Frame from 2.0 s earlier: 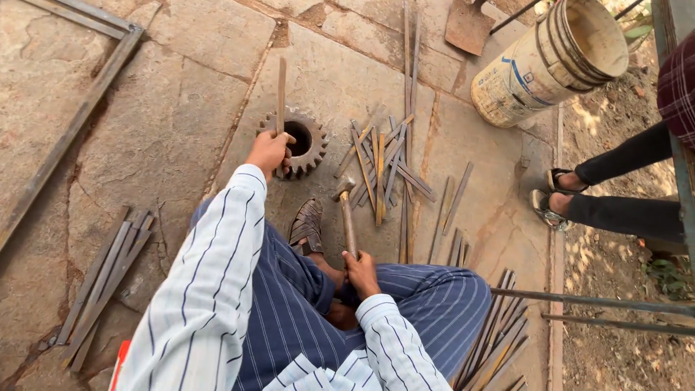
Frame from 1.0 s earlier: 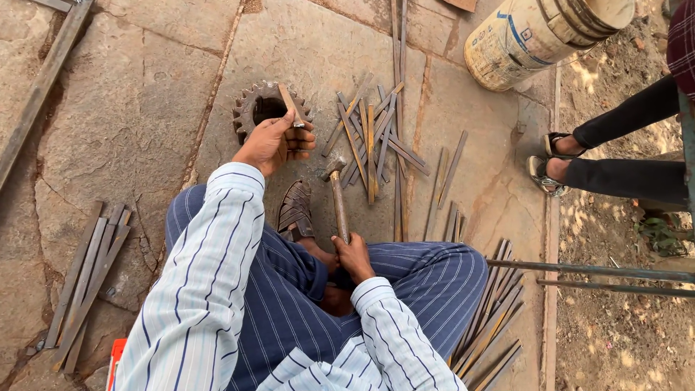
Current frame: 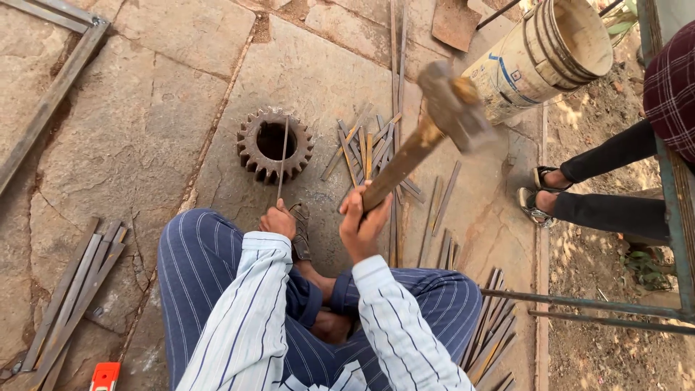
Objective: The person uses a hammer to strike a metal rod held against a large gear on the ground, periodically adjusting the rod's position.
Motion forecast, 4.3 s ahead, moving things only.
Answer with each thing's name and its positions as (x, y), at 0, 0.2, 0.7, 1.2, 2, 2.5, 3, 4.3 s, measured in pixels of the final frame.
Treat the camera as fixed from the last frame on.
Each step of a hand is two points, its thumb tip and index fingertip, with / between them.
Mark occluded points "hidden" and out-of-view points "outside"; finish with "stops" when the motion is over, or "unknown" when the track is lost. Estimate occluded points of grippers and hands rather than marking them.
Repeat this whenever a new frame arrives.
hammer with wooden handle: (418, 147) (337, 113) (320, 213) (323, 215) (331, 143) (328, 129) (339, 163) (326, 169)
rusty flat metal rod: (283, 161) (283, 158) (291, 150) (286, 141) (288, 135) (283, 148) (279, 153) (284, 127)
left hand: (281, 199)/(279, 214) (281, 198)/(280, 213) (294, 174)/(305, 177) (284, 166)/(294, 176) (286, 180)/(288, 196) (280, 194)/(285, 213) (273, 199)/(277, 217) (269, 185)/(268, 190)
right hand: (354, 196)/(359, 194) (318, 174)/(330, 175) (321, 253)/(333, 246) (325, 255)/(334, 249) (318, 209)/(324, 208) (315, 197)/(321, 197) (327, 227)/(330, 227) (314, 214)/(324, 206)

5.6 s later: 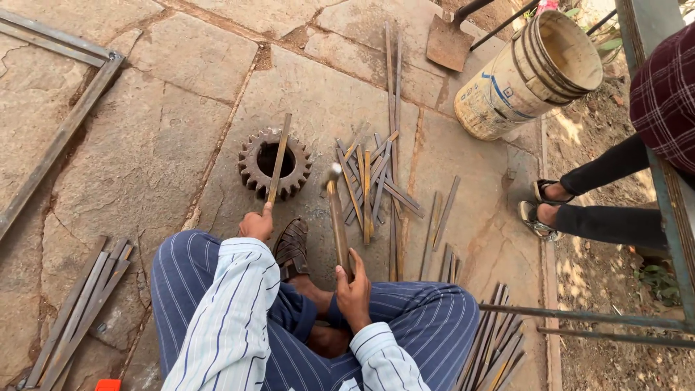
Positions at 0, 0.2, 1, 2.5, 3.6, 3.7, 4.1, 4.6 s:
hammer with wooden handle: (338, 217) (349, 195) (310, 170) (332, 244) (311, 173) (328, 161) (301, 168) (331, 239)
rusty flat metal rod: (279, 161) (282, 165) (281, 175) (273, 155) (276, 166) (276, 169) (274, 180) (283, 163)
left hand: (269, 202)/(266, 223) (270, 201)/(274, 221) (273, 214)/(272, 228) (272, 167)/(289, 175) (276, 206)/(279, 217) (276, 210)/(279, 222) (275, 221)/(276, 232) (283, 182)/(300, 191)
right hand: (340, 267)/(351, 250) (328, 253)/(333, 241) (312, 222)/(321, 229) (330, 281)/(335, 291) (307, 230)/(315, 232) (311, 224)/(315, 225) (304, 222)/(310, 223) (327, 275)/(333, 281)

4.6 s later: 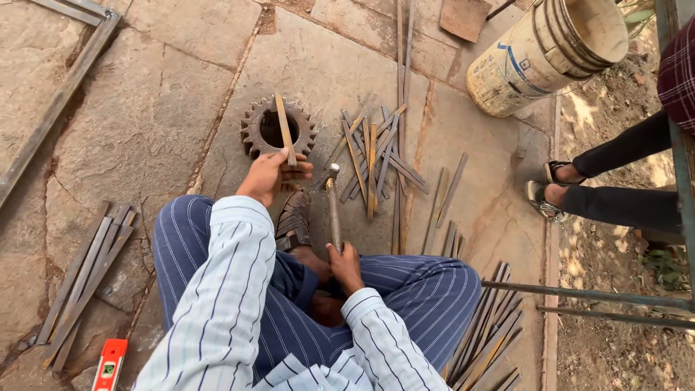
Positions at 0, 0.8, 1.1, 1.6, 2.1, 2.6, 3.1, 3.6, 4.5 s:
hammer with wooden handle: (333, 209) (331, 211) (333, 179) (326, 146) (310, 143) (322, 212) (323, 214) (329, 214) (335, 215)
rusty flat metal rod: (286, 130) (276, 137) (280, 125) (278, 138) (276, 149) (286, 132) (355, 147) stops
grey flat metal rod: (92, 293) (92, 293) (92, 293) (92, 293) (92, 293) (92, 293) (92, 293) (92, 293) (108, 241)
left hand: (284, 148)/(302, 158) (274, 173)/(284, 182) (278, 163)/(278, 181) (275, 173)/(277, 191) (274, 189)/(275, 206) (299, 177)/(301, 172) (278, 211)/(272, 198) (106, 313)/(71, 316) (107, 278)/(102, 292)
right hand: (329, 244)/(335, 250) (329, 249)/(335, 253) (327, 237)/(332, 239) (309, 201)/(314, 208) (306, 198)/(312, 202) (324, 250)/(335, 250) (324, 252)/(337, 248) (332, 253)/(341, 256) (335, 252)/(343, 257)

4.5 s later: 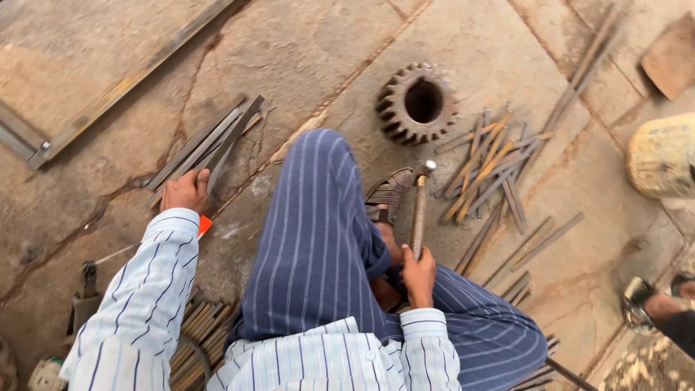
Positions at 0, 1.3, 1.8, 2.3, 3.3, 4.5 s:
hammer with wooden handle: (420, 210) (440, 184) (429, 208) (427, 210) (429, 209) (420, 139)
grey flat metal rod: (230, 141) (361, 126) (429, 118) (463, 113) (421, 97) (412, 112)
left hand: (207, 169)/(197, 178) (308, 135)/(307, 130) (409, 117)/(417, 119) (429, 134)/(432, 139) (393, 133)/(396, 141) (387, 151)/(382, 169)
right hand: (404, 245)/(408, 253) (416, 225)/(418, 236) (407, 238)/(405, 250) (406, 238)/(404, 251) (408, 240)/(410, 249) (406, 184)/(412, 190)

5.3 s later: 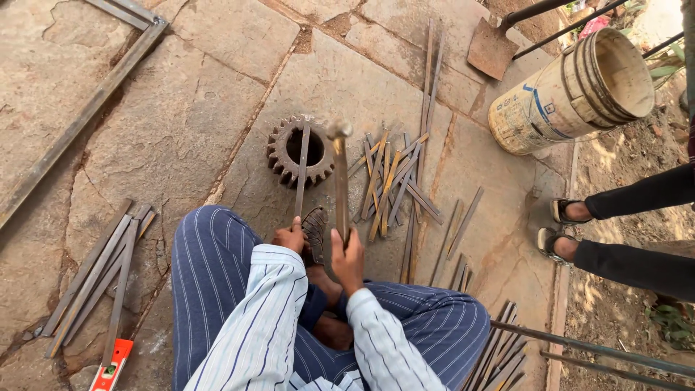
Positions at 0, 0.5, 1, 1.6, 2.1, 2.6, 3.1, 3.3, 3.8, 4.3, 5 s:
hammer with wooden handle: (341, 179) (348, 233) (347, 229) (352, 232) (349, 198) (349, 153) (347, 131) (400, 118) (482, 97) (369, 117) (406, 96)
grey flat metal rod: (302, 171) (323, 58) (288, 151) (318, 152) (304, 157) (303, 164) (303, 171) (302, 169) (300, 167) stops
left hand: (298, 218)/(303, 235) (298, 155)/(290, 140) (288, 186)/(280, 188) (316, 166)/(331, 177) (294, 200)/(298, 217) (297, 205)/(298, 220) (296, 211)/(299, 227) (284, 207)/(288, 224) (290, 208)/(287, 220) (289, 210)/(286, 220) (286, 203)/(278, 225)
right hand: (334, 233)/(338, 235) (341, 273)/(344, 284) (338, 265)/(342, 277) (345, 268)/(349, 280) (338, 251)/(347, 246) (328, 209)/(330, 212) (328, 191)/(332, 197) (352, 179)/(353, 176) (376, 170)/(388, 148) (357, 181)/(357, 173) (377, 170)/(372, 170)

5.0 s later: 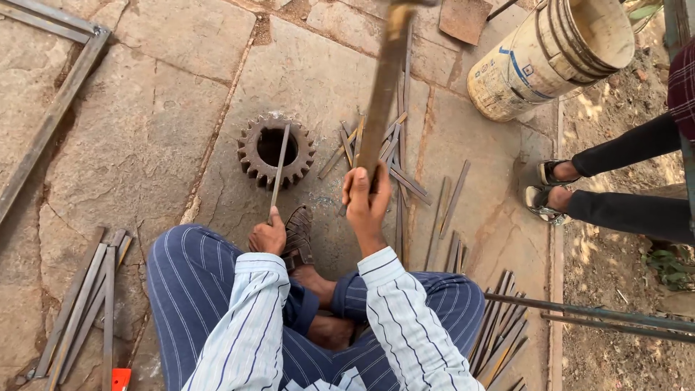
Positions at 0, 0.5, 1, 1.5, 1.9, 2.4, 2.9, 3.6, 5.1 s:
hammer with wooden handle: (382, 87) (313, 166) (335, 215) (340, 216) (346, 197) (332, 167) (317, 155) (348, 198) (355, 208)
grey flat metal rod: (280, 168) (279, 166) (290, 158) (297, 145) (294, 134) (293, 137) (289, 147) (271, 165) (286, 129)
left hand: (275, 207)/(271, 228) (272, 206)/(270, 229) (285, 184)/(300, 183) (293, 160)/(305, 163) (285, 179)/(292, 197) (286, 185)/(294, 202) (286, 195)/(293, 211) (278, 218)/(266, 220) (276, 188)/(275, 191)
right hand: (360, 171)/(355, 169) (321, 210)/(319, 221) (336, 247)/(332, 259) (339, 251)/(336, 256) (334, 254)/(348, 243) (328, 228)/(345, 202) (325, 221)/(335, 193) (339, 249)/(356, 227) (328, 248)/(342, 242)

